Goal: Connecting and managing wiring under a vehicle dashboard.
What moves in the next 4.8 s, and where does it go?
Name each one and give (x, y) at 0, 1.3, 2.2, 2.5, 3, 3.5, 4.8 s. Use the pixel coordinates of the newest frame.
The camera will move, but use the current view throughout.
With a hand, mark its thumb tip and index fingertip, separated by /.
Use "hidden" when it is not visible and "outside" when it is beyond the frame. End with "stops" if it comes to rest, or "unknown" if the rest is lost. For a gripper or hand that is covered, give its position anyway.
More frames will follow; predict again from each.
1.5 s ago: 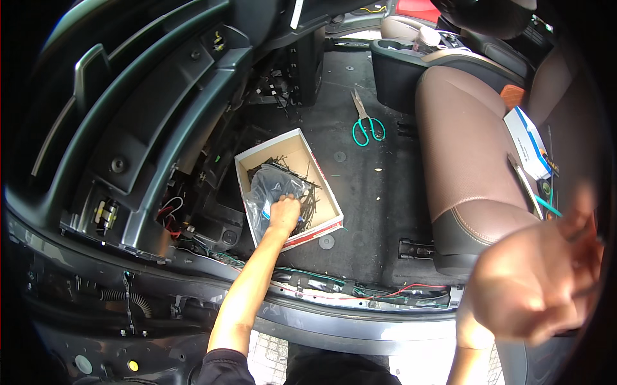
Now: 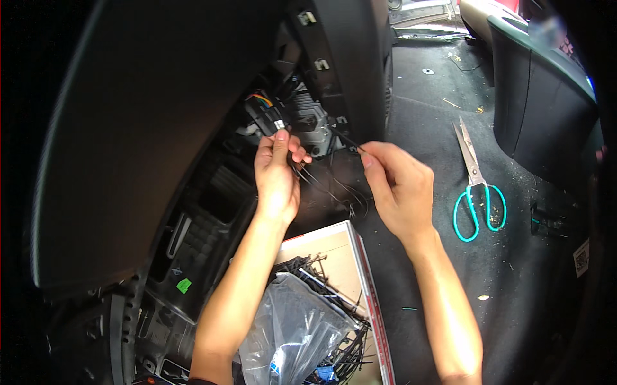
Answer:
black wire bundle with white labels: (285, 141) (256, 154) (258, 158) (258, 156) (266, 152) (265, 145) (274, 155)
black zip tie: (345, 141) (295, 140) (288, 146) (283, 143) (282, 138) hidden (294, 134)
left hand: (280, 133)/(291, 133) (281, 146)/(288, 150) (279, 153)/(283, 149) (281, 153)/(277, 145) (283, 152)/(277, 137) (286, 152)/(279, 140) (303, 153)/(302, 139)
right hand: (369, 158)/(366, 152) (309, 142)/(303, 140) (298, 149)/(293, 144) (289, 145)/(286, 139) (289, 140)/(285, 132) (294, 144)/(287, 138) (308, 141)/(309, 147)

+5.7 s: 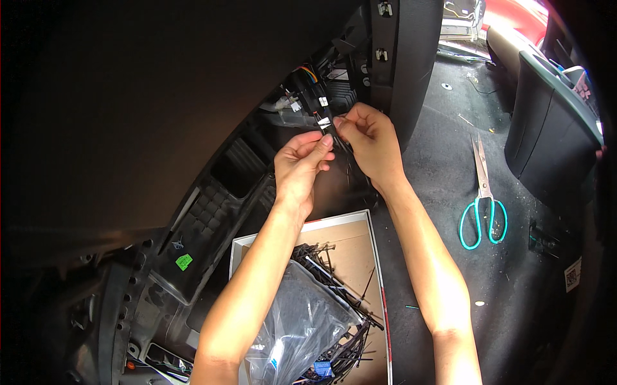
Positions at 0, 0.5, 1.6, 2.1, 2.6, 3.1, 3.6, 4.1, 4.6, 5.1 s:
black wire bundle with white labels: (326, 127) (325, 128) (315, 132) (311, 127) (308, 127) (304, 128) (304, 124) (310, 125) (314, 124) (310, 138)
left hand: (326, 138)/(324, 136) (328, 136)/(327, 136) (304, 128)/(315, 126) (312, 129)/(317, 130) (312, 127)/(314, 129) (312, 123)/(325, 128) (303, 125)/(314, 125) (312, 129)/(316, 126) (312, 129)/(323, 125) (303, 127)/(320, 122)
right hand: (339, 122)/(344, 132) (337, 122)/(343, 132) (324, 119)/(326, 130) (322, 115)/(325, 127) (325, 122)/(325, 127) (328, 124)/(326, 128) (325, 117)/(324, 121) (321, 133)/(325, 133) (327, 125)/(320, 134) (322, 191)/(323, 165)

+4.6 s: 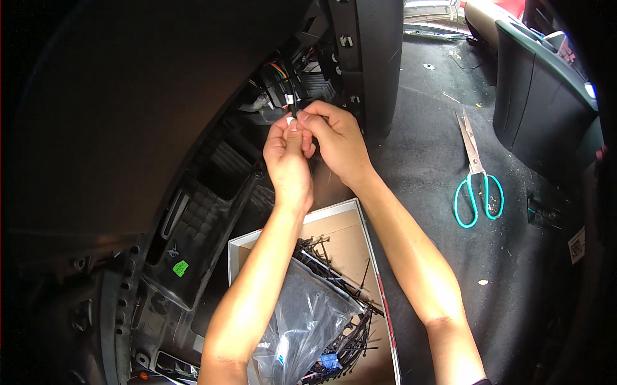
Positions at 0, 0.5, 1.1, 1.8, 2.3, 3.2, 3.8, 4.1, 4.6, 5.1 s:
scissors with teal handles: (475, 168) (475, 168) (475, 168) (469, 176) (370, 187) (347, 188) (366, 177) (464, 160) (463, 169) (463, 169)
black wire bundle with white labels: (291, 118) (290, 133) (297, 129) (298, 127) (309, 121) (304, 119) (301, 120) (300, 126) (282, 122) (270, 129)
left hand: (290, 124)/(301, 118) (281, 123)/(298, 116) (288, 126)/(303, 120) (293, 119)/(299, 118) (300, 111)/(307, 117) (298, 111)/(306, 117) (290, 112)/(304, 114) (292, 119)/(308, 115) (273, 118)/(293, 117) (259, 110)/(285, 106)
right hand: (304, 118)/(298, 128) (308, 184)/(306, 159) (345, 140)/(351, 124) (463, 203)/(479, 176) (353, 191)/(380, 193) (324, 194)/(360, 189) (341, 192)/(376, 171) (451, 175)/(476, 156) (347, 177)/(324, 157) (343, 173)/(344, 139)

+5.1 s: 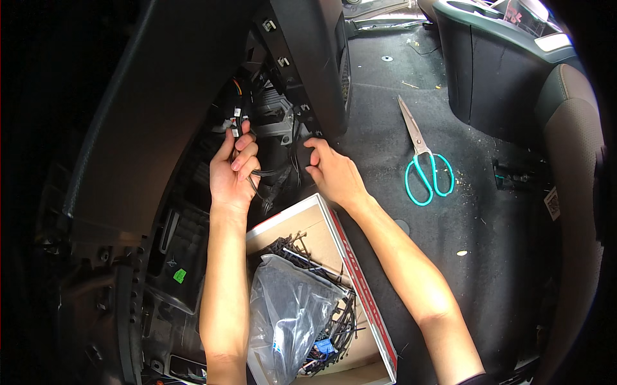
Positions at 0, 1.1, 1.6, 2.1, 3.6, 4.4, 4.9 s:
black wire bundle with white labels: (238, 146) (260, 154) (267, 154) (272, 161) (274, 154) (277, 149) (278, 155)
left hand: (227, 131)/(248, 124) (253, 142)/(270, 135) (250, 137)/(264, 132) (251, 139)/(268, 135) (272, 146)/(280, 134) (264, 142)/(280, 134) (259, 143)/(269, 136)
right hand: (312, 173)/(307, 143) (334, 156)/(328, 145) (310, 179)/(310, 182) (298, 158)/(293, 144) (295, 163)/(300, 157) (271, 129)/(277, 129) (324, 139)/(324, 144)

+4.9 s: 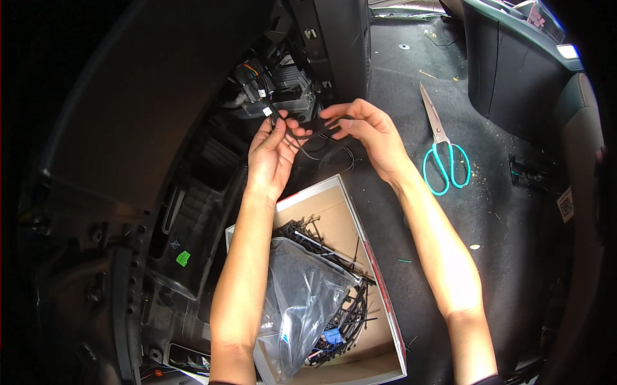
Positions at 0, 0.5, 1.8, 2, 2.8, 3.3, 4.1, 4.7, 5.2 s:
black wire bundle with white labels: (295, 132) (295, 133) (290, 126) (288, 126) (293, 115) (287, 111) (283, 106) (297, 120) (290, 110)
left hand: (275, 119)/(286, 112) (277, 120)/(290, 110) (322, 141)/(304, 115) (315, 139)/(302, 118) (307, 125)/(307, 119) (296, 115)/(306, 130) (296, 118)/(310, 117) (289, 114)/(309, 116) (291, 113)/(305, 113)
right hand: (345, 118)/(346, 123) (343, 129)/(331, 107) (297, 109)/(309, 97) (297, 112)/(303, 94) (293, 114)/(300, 105) (286, 103)/(282, 110) (273, 103)/(288, 95) (305, 95)/(304, 87) (292, 107)/(299, 93)

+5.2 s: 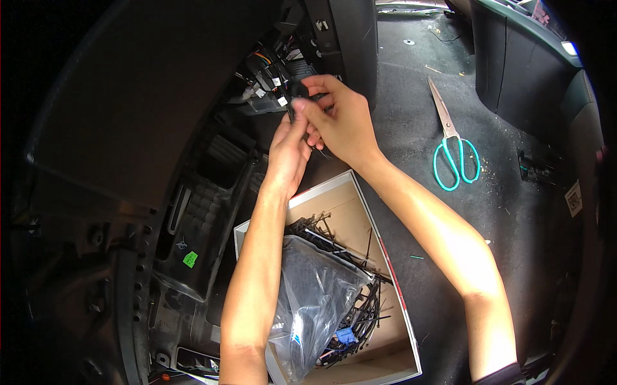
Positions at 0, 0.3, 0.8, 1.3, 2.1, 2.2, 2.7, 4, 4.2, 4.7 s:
black wire bundle with white labels: (296, 106) (296, 111) (297, 117) (290, 112) (272, 113) (273, 114) (270, 116) (290, 117) (286, 118) (278, 112)
left hand: (297, 108)/(311, 109) (291, 109)/(306, 108) (298, 113)/(309, 105) (301, 112)/(308, 115) (270, 109)/(285, 119) (270, 110)/(284, 120) (268, 110)/(281, 121) (284, 110)/(300, 112) (278, 109)/(298, 110) (289, 111)/(297, 119)
right hand: (299, 102)/(306, 88) (299, 106)/(302, 87) (299, 94)/(300, 96) (296, 93)/(295, 91) (366, 117)/(355, 130) (358, 116)/(343, 147) (346, 132)/(337, 143) (298, 113)/(296, 87) (279, 109)/(283, 82) (318, 101)/(299, 69)

